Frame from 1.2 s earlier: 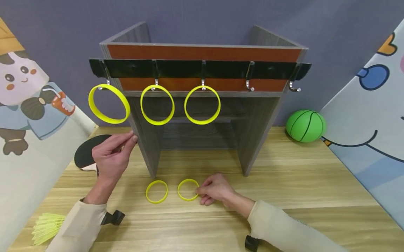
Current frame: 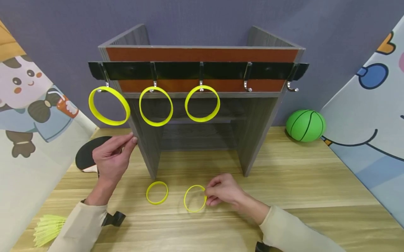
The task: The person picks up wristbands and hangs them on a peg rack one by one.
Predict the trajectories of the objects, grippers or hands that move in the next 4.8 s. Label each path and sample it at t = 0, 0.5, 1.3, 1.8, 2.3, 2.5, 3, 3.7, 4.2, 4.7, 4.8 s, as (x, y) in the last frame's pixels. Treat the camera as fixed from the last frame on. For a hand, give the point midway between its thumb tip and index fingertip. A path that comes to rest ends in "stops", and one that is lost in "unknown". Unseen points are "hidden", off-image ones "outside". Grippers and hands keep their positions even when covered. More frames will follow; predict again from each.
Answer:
yellow silicone wristband: (195, 199) (205, 191) (222, 160) (231, 143) (242, 120) (244, 113) (245, 103) (241, 105) (245, 104) stops
right hand: (207, 196) (218, 187) (238, 161) (248, 145) (258, 122) (261, 115) (262, 106) (257, 111) (238, 139) (213, 165) (209, 168)

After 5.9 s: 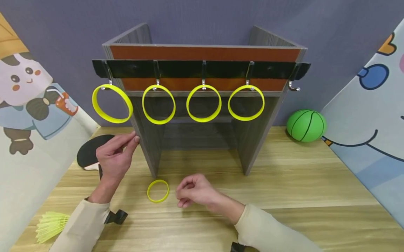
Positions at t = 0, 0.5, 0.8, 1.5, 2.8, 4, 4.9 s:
yellow silicone wristband: (158, 191) (158, 191) (158, 191) (158, 191) (165, 195) (191, 189) (232, 170)
right hand: (177, 198) (171, 197) (171, 194) (168, 190) (175, 192) (202, 186) (246, 170)

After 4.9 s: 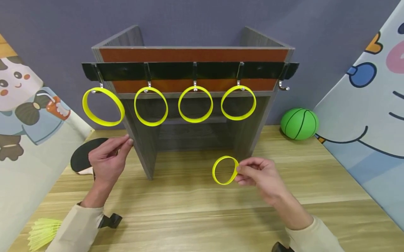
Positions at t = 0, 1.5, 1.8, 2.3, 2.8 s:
yellow silicone wristband: (225, 170) (285, 108) (286, 100) (281, 99) (278, 103)
right hand: (240, 170) (299, 109) (299, 103) (295, 102) (290, 108)

